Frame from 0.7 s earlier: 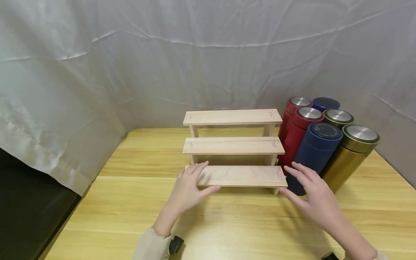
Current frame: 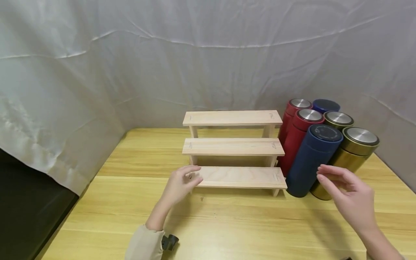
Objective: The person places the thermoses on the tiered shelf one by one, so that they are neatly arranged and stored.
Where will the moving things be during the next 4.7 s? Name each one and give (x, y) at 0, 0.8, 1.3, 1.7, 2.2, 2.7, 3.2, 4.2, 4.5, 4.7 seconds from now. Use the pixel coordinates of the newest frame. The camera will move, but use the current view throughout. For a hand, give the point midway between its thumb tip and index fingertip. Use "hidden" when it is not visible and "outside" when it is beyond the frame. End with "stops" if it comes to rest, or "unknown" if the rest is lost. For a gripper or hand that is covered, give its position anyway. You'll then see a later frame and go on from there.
gold thermos: (346, 160) (346, 160) (346, 160) (346, 160) (344, 164) (346, 166) (353, 171) (334, 164) (319, 160) (310, 155)
left hand: (203, 174) (194, 170) (195, 172) stops
right hand: (321, 173) (361, 166) (375, 156) (360, 155) (350, 155) (353, 158) (363, 161) (345, 158) (331, 152) (321, 148)

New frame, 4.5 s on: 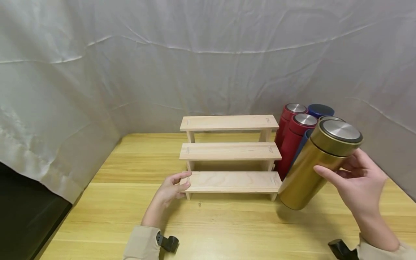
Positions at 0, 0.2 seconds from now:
gold thermos: (318, 164) (309, 160)
right hand: (327, 156) (318, 152)

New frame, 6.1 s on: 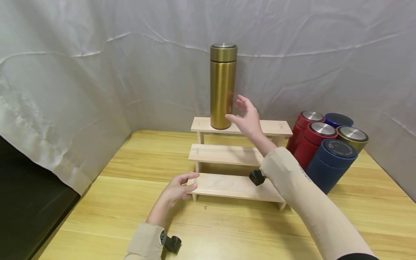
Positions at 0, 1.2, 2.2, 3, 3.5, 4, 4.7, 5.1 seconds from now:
matte navy blue thermos: (330, 167) (330, 167) (330, 167) (330, 167) (330, 167) (330, 167) (331, 177) (331, 177)
right hand: (234, 105) (255, 125) (280, 159) (310, 182) (336, 187) (347, 182) (325, 178) (323, 179)

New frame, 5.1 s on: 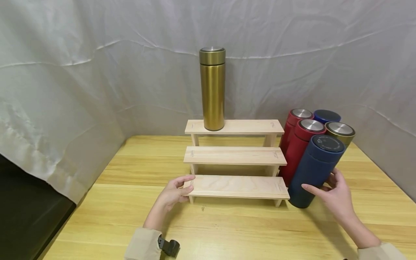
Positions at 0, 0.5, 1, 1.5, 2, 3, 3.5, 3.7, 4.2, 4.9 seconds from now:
matte navy blue thermos: (315, 170) (315, 169) (320, 162) (322, 149) (320, 134) (305, 101) (287, 90) (279, 87) (264, 85) (258, 87)
right hand: (316, 174) (316, 174) (319, 167) (320, 154) (316, 139) (299, 108) (284, 97) (276, 93) (263, 89) (258, 90)

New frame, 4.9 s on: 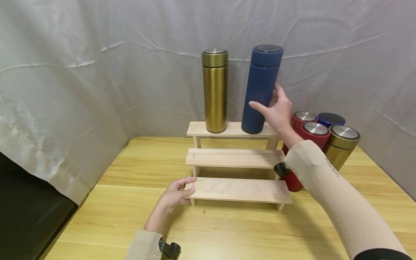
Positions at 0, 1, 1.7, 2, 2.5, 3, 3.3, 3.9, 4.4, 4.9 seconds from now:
right hand: (261, 92) (261, 93) (268, 101) (269, 109) (277, 121) (285, 134) (291, 141) (310, 152) (330, 152) (347, 149)

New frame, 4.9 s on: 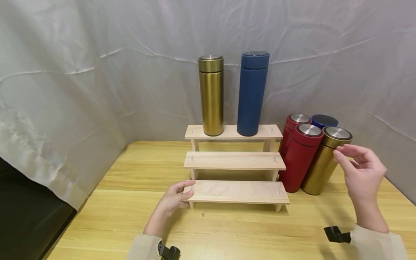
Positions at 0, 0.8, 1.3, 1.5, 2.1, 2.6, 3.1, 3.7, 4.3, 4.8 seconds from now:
gold thermos: (326, 161) (326, 161) (326, 161) (326, 161) (327, 161) (332, 162) (341, 163) (345, 168) (335, 166) (321, 161)
right hand: (339, 149) (347, 150) (340, 155) (336, 153) (333, 154) (340, 155) (349, 153) (354, 158) (347, 157) (330, 152)

